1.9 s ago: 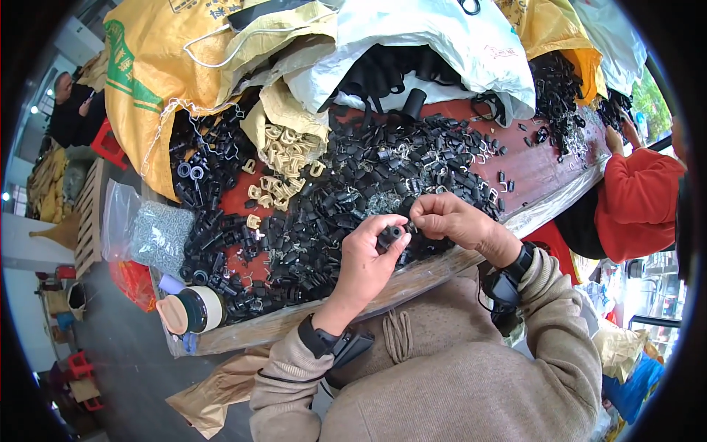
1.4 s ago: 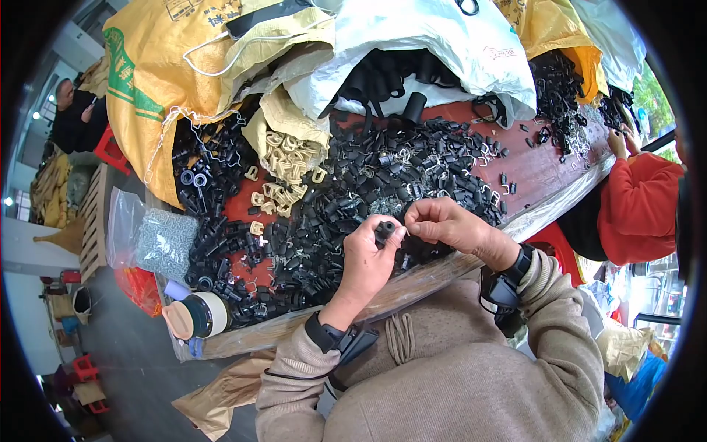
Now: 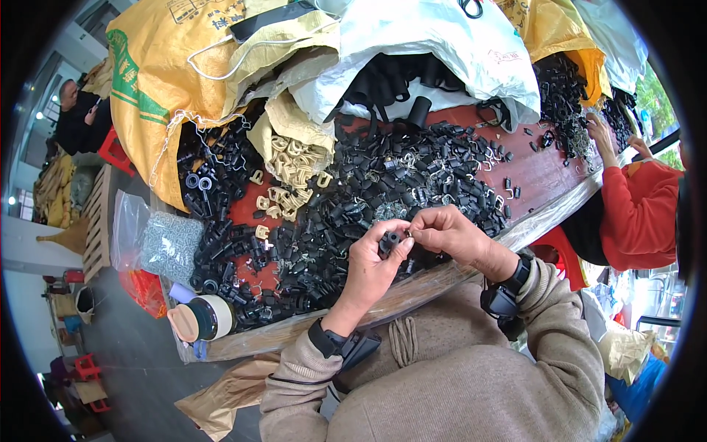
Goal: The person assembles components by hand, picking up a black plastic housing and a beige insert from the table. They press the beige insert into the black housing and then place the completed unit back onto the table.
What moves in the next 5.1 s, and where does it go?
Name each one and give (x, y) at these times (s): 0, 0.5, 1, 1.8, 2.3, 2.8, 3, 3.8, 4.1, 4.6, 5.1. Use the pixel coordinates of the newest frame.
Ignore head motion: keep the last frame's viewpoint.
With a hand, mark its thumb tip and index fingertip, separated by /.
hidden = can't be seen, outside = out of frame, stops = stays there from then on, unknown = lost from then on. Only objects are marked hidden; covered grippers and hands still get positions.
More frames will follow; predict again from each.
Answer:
black plastic housing: (389, 241) (393, 246) (374, 235) (403, 256) (408, 264) (395, 254) (388, 253) (396, 247) (389, 240) (383, 236) (394, 242)
small metal wire clip: hidden hidden hidden hidden hidden hidden hidden (416, 251) (403, 245) (395, 242) (403, 251)
left hand: (408, 240)/(405, 230) (411, 242)/(407, 233) (396, 240)/(392, 226) (388, 257)/(405, 244) (407, 272)/(419, 257) (385, 267)/(398, 252) (377, 266)/(391, 252) (382, 260)/(399, 248) (376, 251)/(391, 241) (367, 242)/(384, 234) (379, 254)/(394, 242)
right hand: (413, 236)/(416, 244) (416, 234)/(418, 244) (416, 238)/(418, 243) (415, 275)/(417, 263) (422, 278)/(426, 271) (440, 177)/(442, 172) (437, 174)/(440, 169) (423, 250)/(423, 255) (409, 248)/(412, 251) (404, 246)/(408, 239) (414, 249)/(417, 245)

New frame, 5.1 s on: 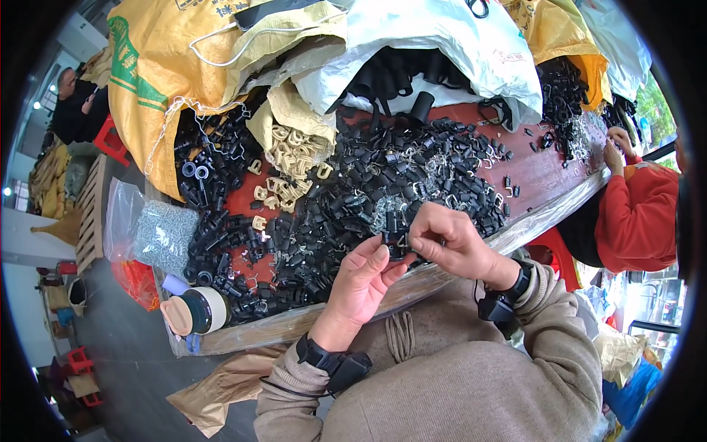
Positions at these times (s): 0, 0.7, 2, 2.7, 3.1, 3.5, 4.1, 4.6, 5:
black plastic housing: (395, 235) (400, 246) (283, 211) (290, 192) (324, 207) (384, 226) (391, 220) (384, 210) (401, 211)
beige plastic insert: hidden hidden hidden hidden (367, 180) (397, 234) (390, 235) (383, 222) (404, 223)
left hand: (380, 247)/(396, 236) (391, 257)/(400, 246) (276, 224)/(287, 219) (285, 204)/(293, 196) (316, 219)/(325, 210) (377, 244)/(380, 228) (387, 238)/(394, 231) (375, 226)/(380, 219) (395, 230)/(398, 216)
right hand: (416, 242)/(419, 239) (417, 258)/(416, 253) (322, 193)/(315, 188) (324, 169)/(329, 165) (367, 174)/(368, 183) (407, 225)/(402, 229) (437, 195)/(440, 186) (443, 158)/(450, 151) (426, 227)/(422, 212)

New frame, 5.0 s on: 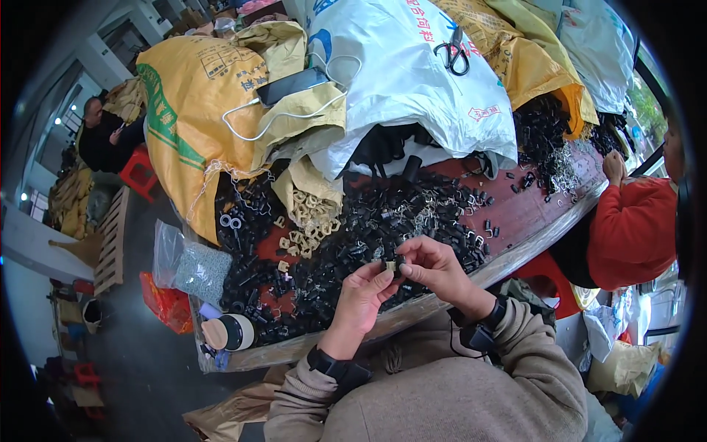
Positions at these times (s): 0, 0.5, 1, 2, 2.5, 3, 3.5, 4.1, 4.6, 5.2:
black plastic housing: (389, 257) (392, 272) (378, 249) (377, 277) (377, 280) (373, 287) hidden hidden hidden hidden
black cylindrical sleeve: (411, 169) (411, 169) (403, 171) (397, 276) (394, 282) (396, 291) (436, 276) (433, 300) (429, 324) hidden
beige plastic insert: (391, 266) (390, 273) (378, 256) hidden hidden hidden hidden hidden hidden hidden
left hand: (384, 272)/(387, 261) (388, 277)/(397, 272) (370, 255)/(378, 251) (373, 278)/(373, 269) (376, 277)/(377, 270) (375, 283)/(367, 261) (350, 281)/(345, 263) (294, 254)/(283, 244) (421, 298)/(438, 254) (268, 271)/(258, 256)
right hand: (404, 269)/(402, 258) (401, 277)/(402, 263) (403, 179)/(415, 166) (410, 284)/(392, 267) (398, 290)/(390, 267) (399, 307)/(373, 262) (439, 290)/(426, 266) (538, 309)/(537, 305) (420, 339)/(411, 315) (508, 311)/(510, 295)

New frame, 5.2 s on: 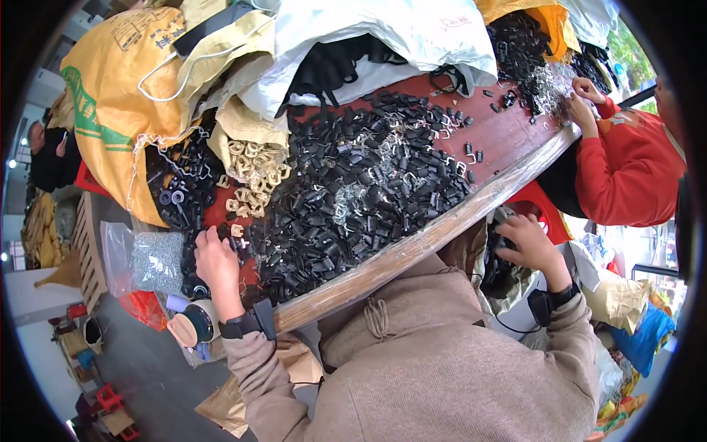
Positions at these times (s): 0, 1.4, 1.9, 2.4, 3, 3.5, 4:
black plastic housing: hidden (348, 228) (338, 222) (330, 206) (360, 225) (366, 229) (366, 226)
left hand: (224, 240)/(210, 226) (374, 223)/(369, 220) (360, 212)/(356, 217) (338, 202)/(346, 200) (347, 223)/(363, 211) (363, 236)/(375, 227) (361, 234)/(372, 225)
right hand: (503, 248)/(503, 230) (376, 216)/(374, 225) (364, 221)/(367, 222) (376, 202)/(379, 202) (376, 229)/(370, 224) (380, 240)/(377, 235) (378, 239)/(377, 233)

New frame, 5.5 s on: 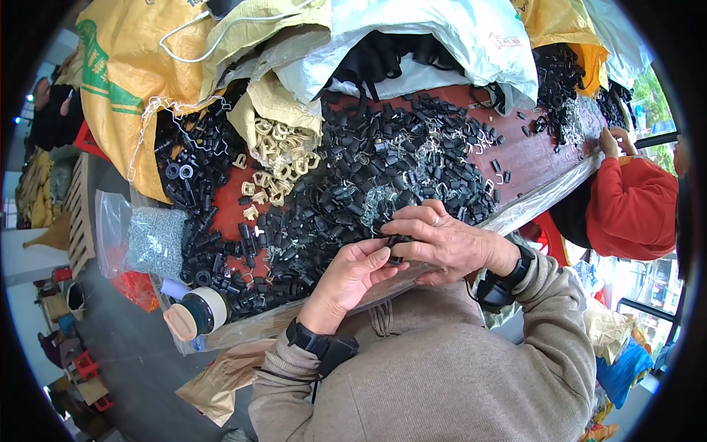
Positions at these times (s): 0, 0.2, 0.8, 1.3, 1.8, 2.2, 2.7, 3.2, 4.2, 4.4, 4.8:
black plastic housing: (395, 250) (393, 241) (369, 225) (377, 207) (375, 217) (379, 220) (388, 228) (378, 231) (324, 195) (338, 197) (340, 196)
beige plastic insert: hidden hidden hidden hidden hidden hidden hidden hidden (352, 204) (362, 209) (375, 199)
beige plastic insert: hidden hidden hidden hidden hidden hidden hidden hidden (353, 222) (363, 228) (338, 242)
small metal wire clip: hidden hidden (428, 160) (395, 209) (394, 223) (401, 226) hidden hidden hidden hidden hidden
left hand: (386, 250)/(397, 242) (382, 249)/(392, 239) (361, 238)/(367, 227) (370, 222)/(374, 207) (367, 237)/(373, 218) (369, 238)/(374, 223) (378, 242)/(386, 230) (369, 244)/(378, 231) (313, 211)/(332, 194) (327, 215)/(343, 200) (331, 208)/(345, 200)
right hand: (423, 278)/(400, 251) (434, 205)/(426, 176) (434, 159)/(438, 161) (403, 207)/(405, 213) (401, 218)/(404, 222) (413, 227)/(416, 226) (404, 246)/(412, 240) (390, 246)/(405, 237) (369, 209)/(361, 201) (369, 215)/(358, 206) (387, 207)/(378, 196)

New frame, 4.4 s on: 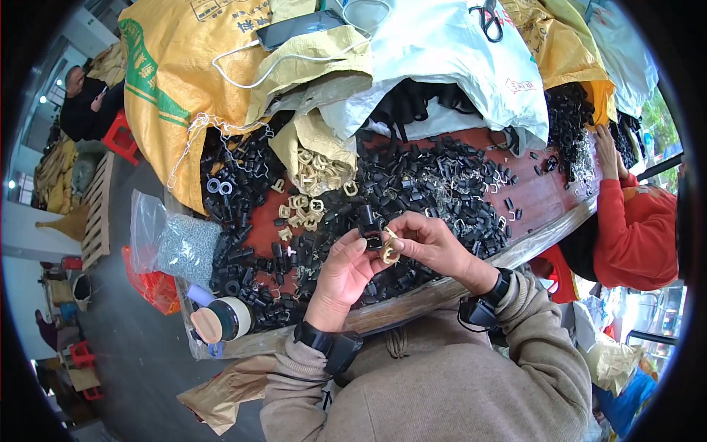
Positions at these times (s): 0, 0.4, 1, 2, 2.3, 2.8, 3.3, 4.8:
black plastic housing: (370, 225) (370, 225) (390, 280) (371, 231) (383, 230) (410, 235) (413, 239) (412, 251)
beige plastic insert: (390, 238) (402, 230) (402, 273) (373, 244) (384, 244) (412, 248) (413, 253) (412, 258)
beige plastic insert: (390, 254) (365, 266) (361, 300) (363, 282) (370, 282) (391, 286) (394, 289) (393, 291)
small black plastic button: hidden hidden hidden hidden hidden (435, 236) (426, 251) hidden
left hand: (360, 241)/(374, 229) (362, 236)/(374, 230) (384, 265)/(395, 270) (362, 245)/(373, 238) (378, 245)/(381, 241) (407, 249)/(410, 241) (411, 255)/(411, 246) (405, 249)/(414, 256)
right hand: (396, 243)/(386, 235) (412, 237)/(405, 227) (413, 281)/(400, 264) (457, 193)/(458, 186) (458, 200)/(461, 196) (447, 227)/(444, 221) (429, 257)/(423, 239) (419, 266)/(425, 248)

